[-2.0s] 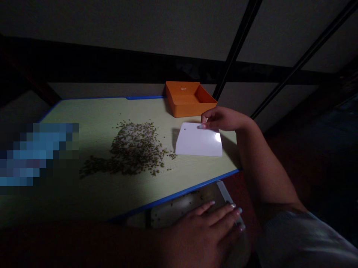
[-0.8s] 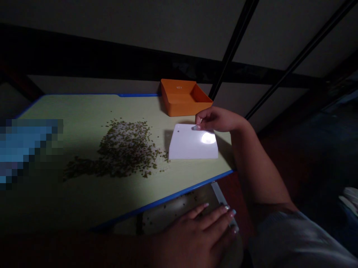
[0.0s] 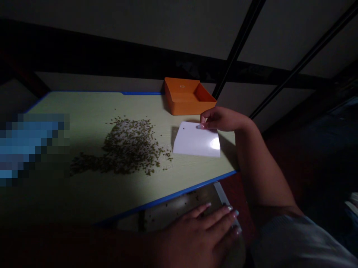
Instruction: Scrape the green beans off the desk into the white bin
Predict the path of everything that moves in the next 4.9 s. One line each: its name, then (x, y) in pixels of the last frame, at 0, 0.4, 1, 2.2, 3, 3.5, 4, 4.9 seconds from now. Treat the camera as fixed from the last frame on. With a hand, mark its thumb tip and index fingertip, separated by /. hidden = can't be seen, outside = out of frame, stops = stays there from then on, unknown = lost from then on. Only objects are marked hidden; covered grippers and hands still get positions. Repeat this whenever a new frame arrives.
white plastic scraper: (197, 140) (196, 143) (196, 139) (187, 141) (192, 147) (193, 148) (195, 153) (198, 157)
right hand: (199, 129)/(205, 129) (199, 131)/(204, 131) (200, 127)/(205, 128) (188, 128)/(194, 129) (193, 133)/(195, 133) (193, 134)/(196, 135) (194, 138)/(197, 138) (196, 141)/(199, 140)

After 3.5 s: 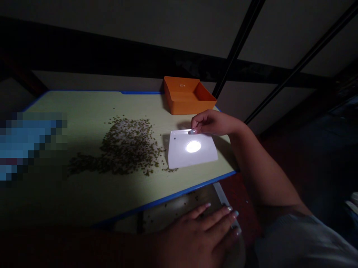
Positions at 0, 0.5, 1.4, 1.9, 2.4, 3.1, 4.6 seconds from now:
white plastic scraper: (192, 148) (194, 153) (197, 157) (199, 159) (202, 160) (202, 162) (193, 152)
right hand: (192, 134)/(195, 135) (194, 138)/(197, 138) (196, 141)/(199, 140) (198, 142)/(201, 141) (199, 144)/(202, 142) (201, 149)/(205, 146) (194, 140)/(201, 138)

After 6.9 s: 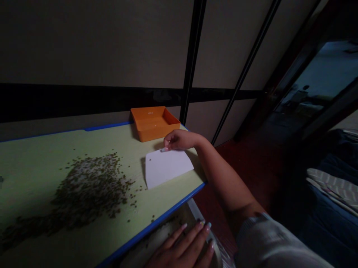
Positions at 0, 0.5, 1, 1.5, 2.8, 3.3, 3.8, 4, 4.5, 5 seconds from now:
white plastic scraper: (168, 166) (167, 162) (168, 156) (168, 145) (178, 150) (173, 155) (176, 165) (175, 168) (171, 178) (184, 173)
left hand: (196, 260)/(210, 249) (203, 265)/(211, 248) (202, 267)/(211, 249) (202, 267)/(211, 249) (202, 264)/(212, 247) (198, 262)/(211, 247) (200, 265)/(211, 248) (200, 265)/(212, 249) (201, 266)/(212, 247) outside/(214, 249)
right hand: (163, 152)/(169, 151) (164, 147)/(169, 148) (166, 140)/(171, 142) (168, 133)/(174, 135) (180, 139)/(180, 141) (175, 142)/(176, 145) (176, 153)/(179, 152) (174, 157)/(179, 155) (170, 164)/(176, 161) (181, 159)/(184, 156)

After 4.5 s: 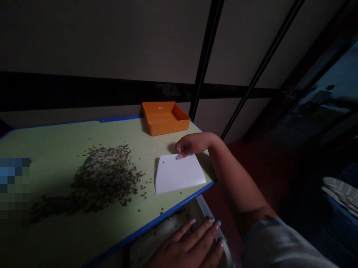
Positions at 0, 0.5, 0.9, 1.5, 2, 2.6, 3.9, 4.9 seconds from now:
white plastic scraper: (180, 173) (193, 168) (187, 176) (177, 183) (174, 184) (180, 188) (177, 164) (175, 157)
right hand: (179, 159)/(185, 156) (191, 155)/(194, 152) (184, 163)/(189, 158) (177, 169)/(184, 163) (173, 168)/(181, 162) (178, 172)/(184, 165) (176, 150)/(181, 150) (177, 146)/(182, 146)

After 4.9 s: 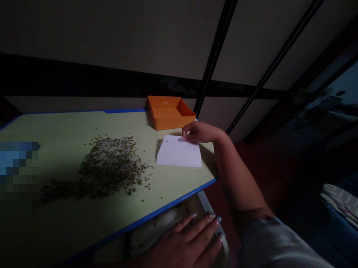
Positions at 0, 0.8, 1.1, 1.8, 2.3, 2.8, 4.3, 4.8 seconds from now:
white plastic scraper: (179, 152) (173, 153) (177, 154) (177, 152) (171, 155) (173, 158) (174, 165) (171, 166)
right hand: (181, 141)/(186, 141) (177, 141)/(181, 142) (178, 142)/(182, 143) (180, 140)/(184, 141) (174, 142)/(179, 143) (175, 144)/(180, 145) (173, 151)/(180, 151) (170, 152)/(177, 152)

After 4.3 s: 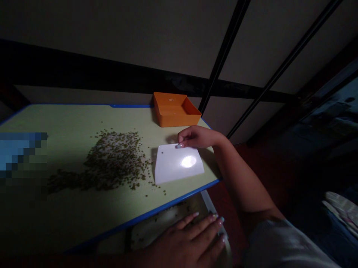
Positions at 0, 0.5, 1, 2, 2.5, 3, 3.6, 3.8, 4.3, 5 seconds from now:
white plastic scraper: (178, 162) (176, 163) (179, 164) (181, 173) (181, 171) (180, 166) (180, 166) (177, 167) (179, 170) (180, 178)
left hand: (210, 259)/(223, 241) (210, 259)/(223, 242) (211, 260)/(224, 241) outside/(226, 246) outside/(225, 243) (214, 262)/(225, 243) stops
right hand: (178, 148)/(184, 148) (176, 149)/(182, 149) (178, 150)/(184, 149) (179, 155)/(184, 154) (180, 156)/(185, 154) (180, 154)/(186, 151) (179, 154)/(185, 152) (178, 154)/(183, 153) (178, 157)/(183, 155) (179, 164)/(187, 158)

